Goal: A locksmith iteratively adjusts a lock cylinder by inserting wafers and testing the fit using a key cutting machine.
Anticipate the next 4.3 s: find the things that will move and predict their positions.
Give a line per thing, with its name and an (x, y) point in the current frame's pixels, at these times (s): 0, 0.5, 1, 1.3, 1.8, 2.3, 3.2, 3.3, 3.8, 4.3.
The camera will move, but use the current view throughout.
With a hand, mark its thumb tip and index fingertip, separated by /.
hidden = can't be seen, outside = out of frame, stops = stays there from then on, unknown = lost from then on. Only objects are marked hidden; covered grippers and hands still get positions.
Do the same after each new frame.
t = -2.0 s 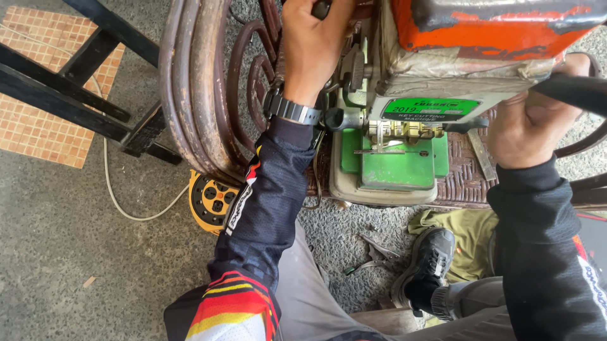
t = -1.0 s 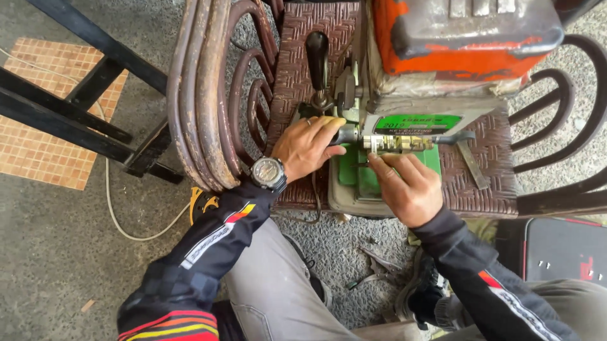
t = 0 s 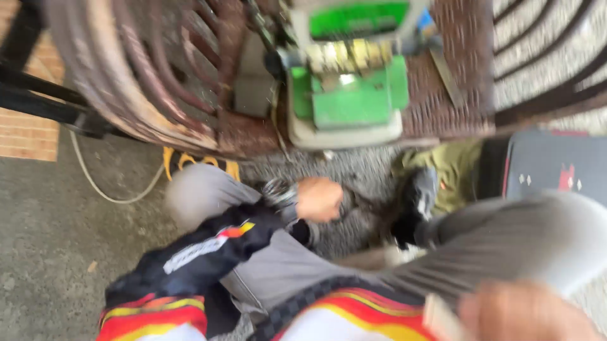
silver key blade: (441, 319) (595, 227) (595, 222) (583, 208) (504, 162) (478, 164) (482, 170) (482, 171) (464, 170) (467, 175)
small metal lock cylinder: hidden hidden hidden (459, 172) (434, 151) (437, 159) (435, 164) (437, 165) (439, 166) (439, 171)
left hand: (333, 212)/(326, 210) (357, 206)/(368, 192) (391, 210)/(393, 208) (469, 187)/(472, 172) (438, 168)/(438, 146) (435, 172)/(440, 150) (434, 178)/(440, 156) (435, 179)/(442, 160) (436, 180)/(445, 153) (439, 182)/(444, 147)
right hand: (472, 330)/(472, 278) (603, 249)/outside (568, 234)/(590, 235) (559, 216)/(573, 209) (502, 172)/(516, 163) (476, 171)/(481, 167) (487, 178)/(487, 178) (481, 181)/(482, 180) (452, 174)/(451, 174) (458, 178)/(459, 172)

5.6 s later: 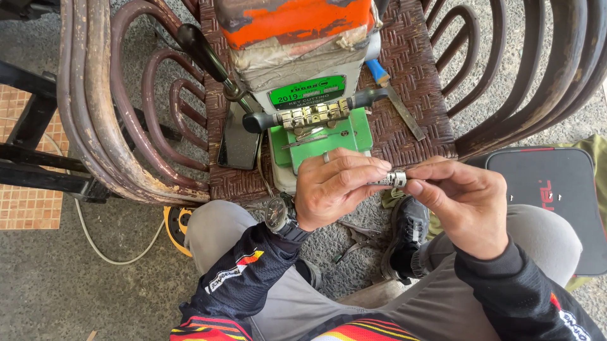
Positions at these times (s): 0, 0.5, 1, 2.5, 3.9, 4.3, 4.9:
silver key blade: hidden hidden (423, 169) (312, 140) (291, 123) (283, 123) (279, 124)
left hand: (388, 184)/(383, 172) (392, 194)/(384, 172) (390, 185)/(383, 166) (363, 230)/(355, 232) (253, 134)/(250, 115) (247, 116)/(253, 109) (249, 117)/(258, 112)
right hand: (408, 186)/(412, 179) (410, 183)/(409, 178) (452, 165)/(451, 164) (327, 146)/(321, 144) (299, 136)/(295, 134) (301, 142)/(292, 125) (296, 139)/(290, 127)

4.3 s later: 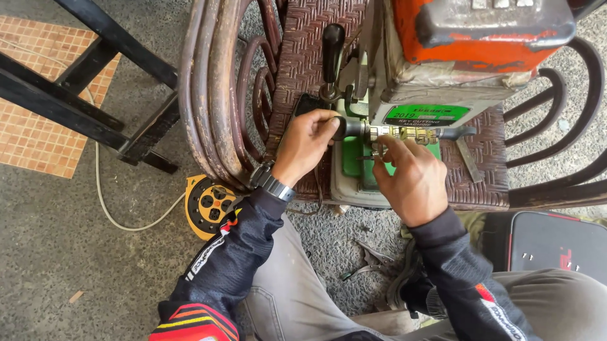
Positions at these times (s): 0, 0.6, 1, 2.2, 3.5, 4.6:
silver key blade: (375, 138) (375, 139) (385, 141) (388, 146) stops
carriage lever with black teardrop grip: (332, 49) (332, 49) (332, 49) (342, 44) (337, 32) (337, 34)
long black cutter feed lever: (589, 27) (589, 27) (589, 27) hidden (567, 122) (566, 118)
green sliding carriage with brass vise: (391, 158) (391, 158) (391, 158) (409, 175) (404, 167) (405, 170)
left hand: (335, 123)/(338, 117) (340, 125)/(343, 122) (339, 139)/(344, 117) (370, 45)/(359, 44) (359, 22)/(370, 33) (359, 26)/(374, 34)
right hand: (382, 160)/(380, 142) (384, 157)/(380, 144) (387, 162)/(383, 146) (498, 103)/(519, 38) (505, 91)/(526, 100) (508, 95)/(527, 98)

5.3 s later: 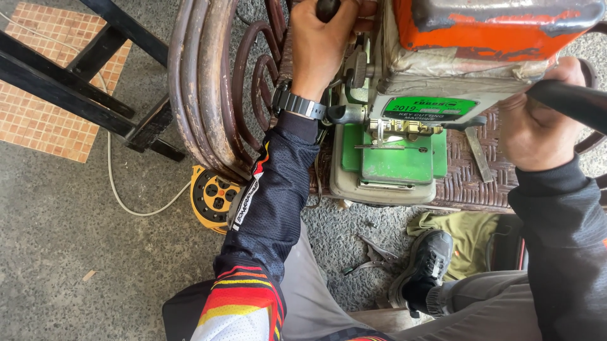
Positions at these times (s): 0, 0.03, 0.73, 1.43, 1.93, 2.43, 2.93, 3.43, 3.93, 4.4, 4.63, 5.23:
silver key blade: (380, 131) (380, 131) (380, 131) (380, 131) (380, 131) (380, 131) (380, 131) (380, 131) (380, 131) (386, 129) (375, 137) (473, 239)
carriage lever with black teardrop grip: (327, 9) (328, 10) (328, 11) (330, 10) (328, 13) (326, 13) (327, 14) (327, 12) (335, 21) stops
long black cutter feed lever: (571, 100) (571, 101) (570, 101) (571, 101) (571, 103) (568, 104) (564, 103) (564, 103) (585, 28) stops
left hand: outside/(364, 12) outside/(363, 9) outside/(364, 8) outside/(364, 5) outside/(363, 4) outside/(361, 5) outside/(356, 12) outside/(361, 5) (330, 73)/(323, 70) (347, 128)/(344, 105) (340, 97)/(334, 122) (457, 253)/(464, 218)
right hand: (515, 76)/(543, 79) (516, 77)/(541, 79) (517, 80)/(543, 81) (515, 77)/(539, 85) (516, 81)/(544, 81) (512, 80)/(534, 84) (513, 76)/(534, 82) (516, 77)/(534, 81) (532, 77)/(533, 52) (384, 148)/(379, 139) (381, 151)/(372, 148) (471, 252)/(480, 247)

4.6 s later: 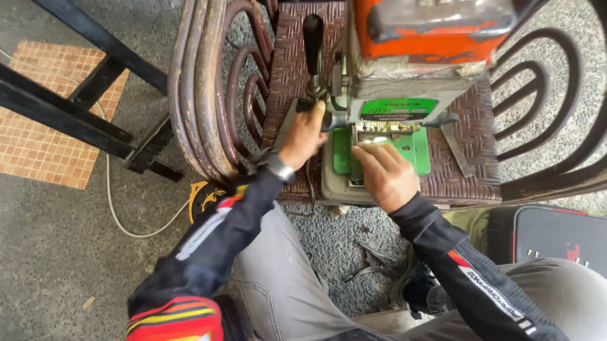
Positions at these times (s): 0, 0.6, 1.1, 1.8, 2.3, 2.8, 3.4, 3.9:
silver key blade: (355, 138) (442, 216) (499, 238) (587, 193) (575, 194) (516, 201) (460, 188) (453, 185)
small metal lock cylinder: hidden hidden hidden hidden hidden (470, 189) (439, 180) (434, 183)
left hand: (322, 106)/(319, 130) (427, 228)/(430, 198) (476, 241)/(473, 223) (369, 236)/(374, 219) (379, 230)/(389, 229) (467, 202)/(477, 187) (436, 194)/(437, 178) (432, 196)/(435, 180)
right hand: (362, 151)/(354, 149) (445, 231)/(452, 225) (482, 247)/(492, 245) (591, 214)/(591, 206) (570, 212)/(573, 204) (518, 213)/(528, 208) (467, 197)/(475, 191) (441, 196)/(448, 182)

